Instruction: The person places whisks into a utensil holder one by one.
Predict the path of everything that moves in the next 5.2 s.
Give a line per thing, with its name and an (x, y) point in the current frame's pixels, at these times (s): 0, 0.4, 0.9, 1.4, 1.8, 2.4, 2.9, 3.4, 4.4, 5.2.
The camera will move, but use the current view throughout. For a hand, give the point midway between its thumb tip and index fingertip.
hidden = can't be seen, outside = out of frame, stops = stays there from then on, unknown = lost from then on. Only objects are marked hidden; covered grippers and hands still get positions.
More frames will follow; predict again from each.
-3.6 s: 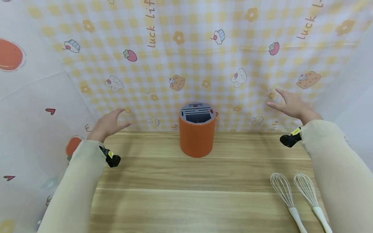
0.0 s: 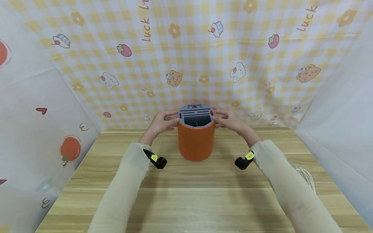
orange utensil holder: (196, 133) (196, 136) (195, 141) (195, 147) stops
left hand: (177, 115) (176, 119) (175, 123) (174, 129) (174, 132) stops
right hand: (211, 113) (212, 117) (212, 122) (213, 128) (215, 132) (225, 135) (252, 144) (268, 155) (290, 176) (294, 192)

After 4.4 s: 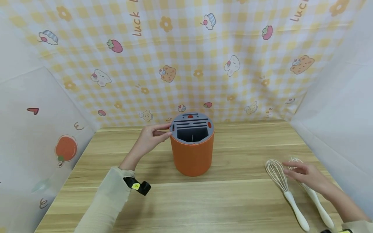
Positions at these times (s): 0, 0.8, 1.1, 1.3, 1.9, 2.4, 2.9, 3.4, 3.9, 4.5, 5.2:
white whisk: (287, 192) (287, 192) (287, 192) (287, 192) (286, 191) (285, 187) (285, 177) (283, 164) (281, 153) (276, 140) (270, 124)
right hand: (285, 168) (289, 183) (289, 187) (288, 189) (287, 190) (286, 186) (287, 175) (284, 162) (281, 151) (276, 137) (271, 122)

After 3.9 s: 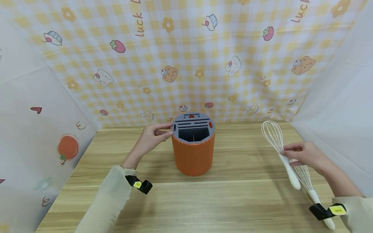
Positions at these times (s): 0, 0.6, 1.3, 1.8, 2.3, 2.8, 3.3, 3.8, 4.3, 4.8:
white whisk: (282, 153) (277, 140) (271, 124) (264, 114) (256, 109) (250, 103) (242, 95) (232, 89) (221, 85) (209, 87)
right hand: (282, 151) (277, 137) (272, 122) (266, 113) (258, 107) (250, 101) (242, 93) (232, 87) (222, 82) (209, 85)

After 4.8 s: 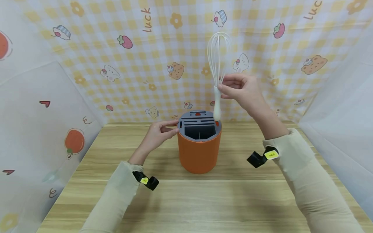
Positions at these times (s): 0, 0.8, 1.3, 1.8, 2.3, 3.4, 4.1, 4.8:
white whisk: (217, 85) (199, 96) (191, 108) (188, 115) (186, 123) (197, 133) stops
right hand: (217, 83) (198, 95) (190, 106) (187, 114) (185, 124) (195, 124) (208, 119) (227, 118)

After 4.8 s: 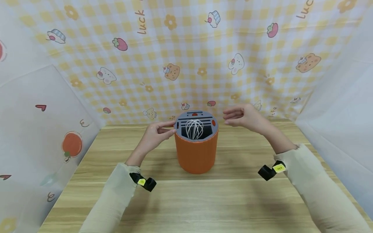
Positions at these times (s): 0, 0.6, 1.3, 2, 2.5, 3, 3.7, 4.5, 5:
right hand: (223, 118) (240, 120) (260, 124) (282, 135) (299, 148) (310, 161) (324, 183) (319, 189) (314, 191)

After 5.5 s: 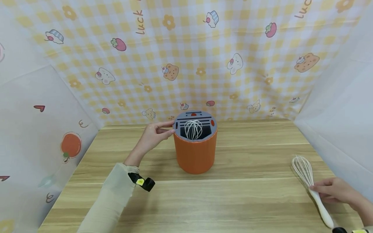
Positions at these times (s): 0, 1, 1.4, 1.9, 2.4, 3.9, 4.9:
white whisk: (312, 186) (305, 166) (303, 154) (297, 142) (289, 134) (255, 115) (224, 102)
right hand: (312, 189) (307, 166) (304, 154) (297, 143) (290, 134) (256, 115) (224, 103)

